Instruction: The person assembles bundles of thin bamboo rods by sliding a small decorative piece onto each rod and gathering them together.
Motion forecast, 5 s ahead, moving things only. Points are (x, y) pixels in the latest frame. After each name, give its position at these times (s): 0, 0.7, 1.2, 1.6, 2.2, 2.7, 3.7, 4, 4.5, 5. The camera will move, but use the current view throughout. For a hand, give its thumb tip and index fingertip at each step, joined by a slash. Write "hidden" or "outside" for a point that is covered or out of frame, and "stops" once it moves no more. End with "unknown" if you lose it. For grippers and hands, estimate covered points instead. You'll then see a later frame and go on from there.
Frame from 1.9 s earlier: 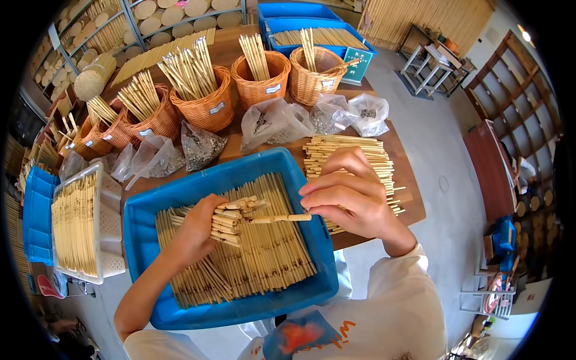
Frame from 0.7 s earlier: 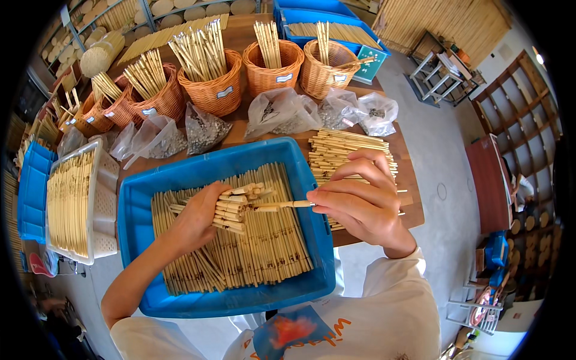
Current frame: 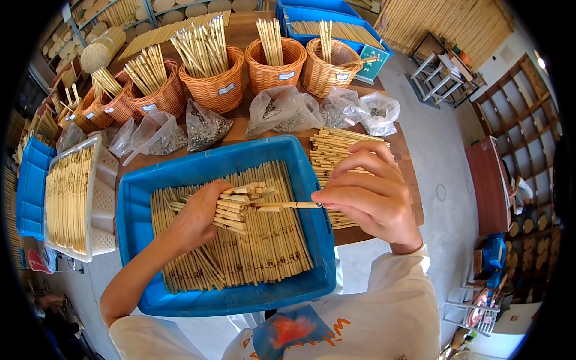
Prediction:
bundle of bamboo rods: (231, 208) (232, 208) (231, 203) (230, 200) (228, 193) (217, 174) (182, 139) (183, 140) (183, 165) (188, 173)
single bamboo rod: (275, 205) (272, 206) (270, 202) (277, 191) (271, 181) (411, 101) hidden hidden hidden hidden
small metal cap: (320, 204) (313, 206) (317, 199) (323, 183) (323, 161) hidden hidden hidden hidden hidden
right hand: (324, 212)/(321, 194) (312, 213)/(310, 196) (302, 212)/(305, 187) (307, 195)/(300, 181) (338, 157)/(303, 182) (445, 119)/(415, 88) (263, 256)/(252, 253) (231, 247)/(227, 244) (213, 249)/(214, 245) (210, 196)/(188, 184)

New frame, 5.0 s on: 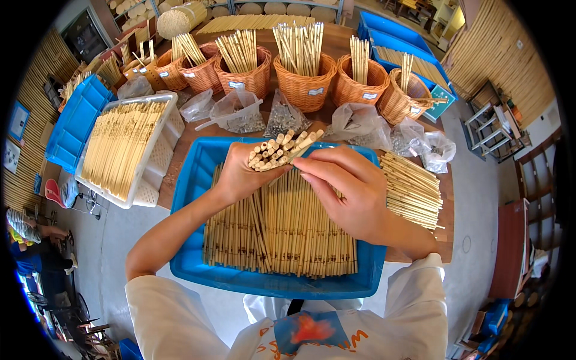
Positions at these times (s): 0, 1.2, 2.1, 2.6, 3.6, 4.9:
bundle of bamboo rods: (275, 155) (288, 171) (290, 175) (291, 177) (275, 191) (284, 218)
small metal cap: hidden (327, 165) (337, 166) (337, 169) (332, 183) (353, 166)
left hand: (288, 168)/(289, 150) (293, 181)/(298, 161) (296, 183)/(299, 165) (291, 184)/(300, 165) (286, 200)/(293, 181) (296, 220)/(305, 202)
right hand: (308, 178)/(299, 161) (330, 174)/(323, 156) (337, 179)/(335, 159) (338, 180)/(336, 159) (336, 189)/(340, 178) (350, 171)/(357, 159)

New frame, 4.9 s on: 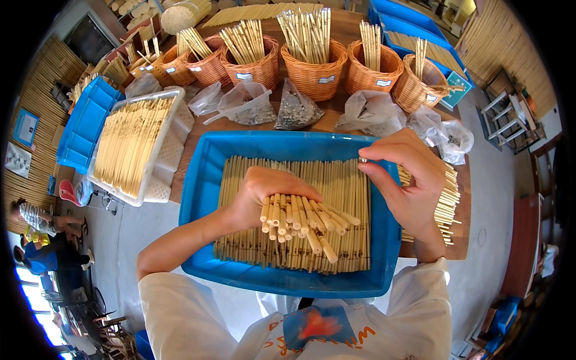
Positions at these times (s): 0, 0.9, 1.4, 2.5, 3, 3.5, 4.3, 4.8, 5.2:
bundle of bamboo rods: (292, 214) (280, 219) (244, 214) hidden hidden hidden hidden hidden hidden
small metal cap: (364, 160) (345, 150) (314, 189) (324, 182) (336, 174) (337, 176) hidden hidden hidden
bundle of bamboo rods: hidden hidden hidden (293, 218) (305, 228) (299, 218) (304, 212) stops
left hand: (305, 217)/(315, 197) (279, 222)/(293, 215) (244, 226)/(250, 224) (296, 222)/(302, 220) (308, 230)/(318, 219) (306, 220)/(313, 208) (311, 219)/(313, 193) stops
right hand: (361, 166)/(368, 153) (346, 157)/(349, 147) (319, 194)/(319, 187) (328, 187)/(328, 180) (337, 181)/(338, 171) (339, 183)/(338, 172) unknown

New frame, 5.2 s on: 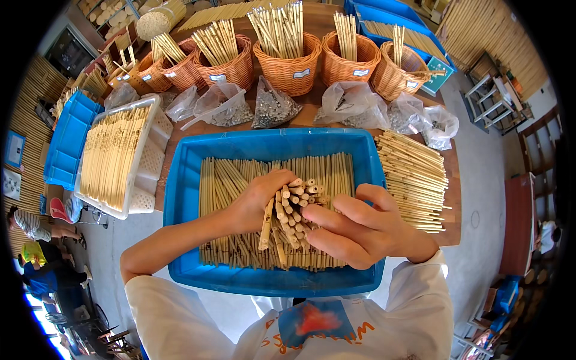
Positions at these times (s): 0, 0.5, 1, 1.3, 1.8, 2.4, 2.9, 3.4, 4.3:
small metal cap: hidden hidden hidden (372, 251) (362, 245) hidden hidden (341, 210) (337, 213)
single bamboo rod: hidden hidden (344, 241) (337, 234) (332, 230) (329, 228) (329, 229) (318, 241) (317, 244)
right hand: (315, 236)/(311, 231) (316, 243)/(310, 240) (360, 261)/(371, 260) (358, 252)/(370, 239) (352, 249)/(360, 236) (346, 245)/(350, 234) (343, 251)/(351, 231) (343, 216)/(347, 204) (338, 218)/(344, 206)

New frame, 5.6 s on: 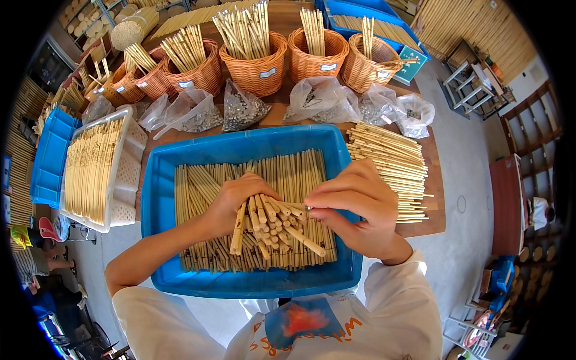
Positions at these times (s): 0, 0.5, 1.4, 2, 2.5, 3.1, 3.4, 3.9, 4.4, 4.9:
small metal cap: (309, 208) (328, 215) (329, 235) (329, 247) hidden hidden hidden hidden (326, 228) (340, 228)
bundle of bamboo rods: (263, 219) (264, 214) (268, 211) (221, 222) (214, 224) hidden hidden hidden hidden hidden
left hand: (272, 220)/(277, 199) (272, 217)/(276, 196) (271, 208)/(277, 195) (229, 239)/(233, 232) (211, 236)/(220, 231) (240, 232)/(247, 222) (263, 229)/(272, 224) (260, 230)/(266, 226) (270, 227)/(280, 209) (272, 224)/(284, 205)
right hand: (311, 216)/(311, 201) (322, 221)/(327, 211) (322, 271)/(318, 268) (319, 244)/(326, 234) (309, 244)/(314, 237) (307, 236)/(313, 225) (308, 234)/(314, 223) (310, 230)/(317, 221) (320, 227)/(326, 215) (329, 228)/(334, 218)

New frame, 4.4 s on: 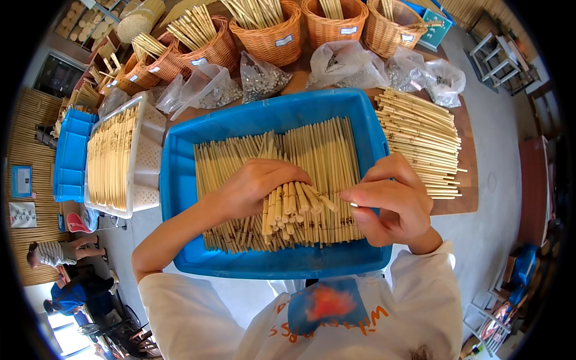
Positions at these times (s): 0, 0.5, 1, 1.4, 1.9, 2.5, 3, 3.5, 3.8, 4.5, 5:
small metal cap: (354, 204) (369, 205) (360, 204) (332, 207) (337, 207) (342, 208) (357, 195) (351, 190) (347, 192) (314, 206) (314, 202)
right hand: (347, 203)/(353, 190) (357, 204)/(362, 193) (349, 204)/(355, 193) (328, 207)/(331, 196) (332, 203)/(328, 196) (329, 210)/(329, 194) (353, 201)/(340, 182) (349, 197)/(334, 178) (346, 198)/(332, 176) (322, 201)/(320, 194) (321, 200)/(314, 194)

